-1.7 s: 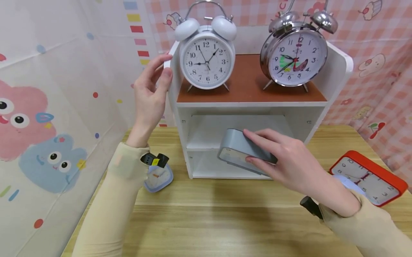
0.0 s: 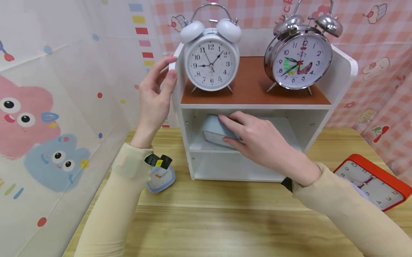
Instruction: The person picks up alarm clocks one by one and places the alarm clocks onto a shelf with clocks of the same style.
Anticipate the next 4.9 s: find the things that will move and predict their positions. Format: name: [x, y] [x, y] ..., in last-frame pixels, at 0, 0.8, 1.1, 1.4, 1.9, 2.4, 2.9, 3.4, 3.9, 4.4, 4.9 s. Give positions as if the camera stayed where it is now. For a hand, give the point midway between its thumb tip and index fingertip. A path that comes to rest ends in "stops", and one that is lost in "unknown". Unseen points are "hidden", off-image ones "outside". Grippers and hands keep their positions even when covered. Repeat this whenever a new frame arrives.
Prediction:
gray rectangular alarm clock: [230, 133] [231, 130] [233, 129] [232, 128] [227, 128] [221, 127] [217, 126] stops
right hand: [218, 129] [218, 125] [220, 126] [220, 124] [216, 123] [211, 122] [208, 122] [207, 121] [205, 127] [220, 146] [246, 158]

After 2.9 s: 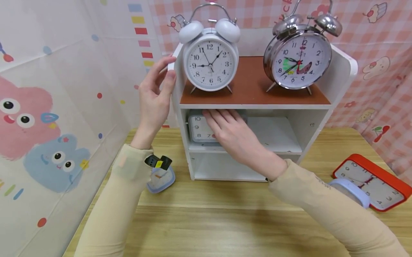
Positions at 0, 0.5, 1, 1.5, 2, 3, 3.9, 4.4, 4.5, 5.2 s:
right hand: [207, 122] [206, 121] [205, 127] [219, 146] [246, 158] [290, 164] [344, 159] [355, 156] [356, 154] [359, 163]

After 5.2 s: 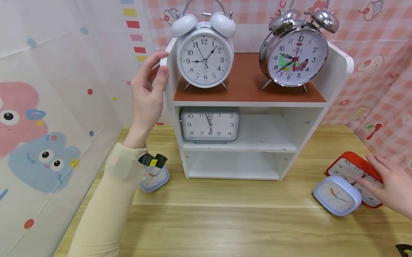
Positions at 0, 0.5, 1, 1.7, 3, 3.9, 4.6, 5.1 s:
red rectangular alarm clock: [360, 179] [360, 179] [359, 179] [360, 180] [368, 162] [347, 172] [320, 180] [305, 175]
right hand: [352, 161] [352, 165] [356, 166] [356, 164] [368, 152] [347, 164] [319, 172] [303, 169]

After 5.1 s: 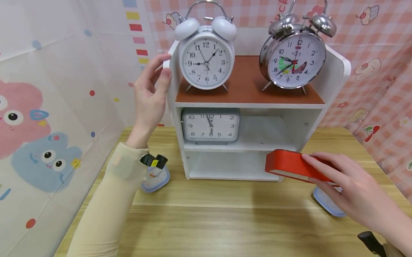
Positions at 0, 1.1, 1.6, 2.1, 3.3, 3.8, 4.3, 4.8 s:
red rectangular alarm clock: [304, 168] [269, 142] [267, 138] [267, 136] [267, 133] stops
right hand: [302, 169] [270, 143] [267, 136] [262, 132] [260, 131] [262, 131] stops

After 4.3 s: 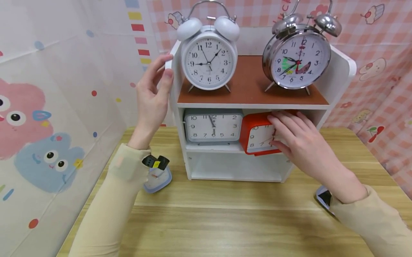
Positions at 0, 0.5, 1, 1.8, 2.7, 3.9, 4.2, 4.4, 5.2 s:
right hand: [268, 131] [267, 130] [271, 127] [268, 125] [265, 122] [272, 138] [283, 145] [293, 148] [316, 156]

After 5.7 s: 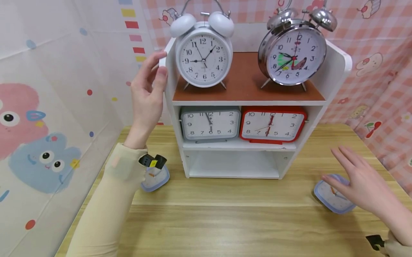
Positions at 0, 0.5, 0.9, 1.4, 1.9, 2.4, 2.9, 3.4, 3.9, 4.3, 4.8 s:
small light blue square alarm clock: [337, 194] [337, 194] [337, 194] [336, 193] [335, 193] [331, 191] [319, 189] [302, 186] [278, 183] [262, 180] [250, 177]
right hand: [320, 159] [324, 169] [327, 174] [328, 178] [328, 179] [322, 177] [311, 178] [295, 176] [269, 174] [253, 172] [241, 169]

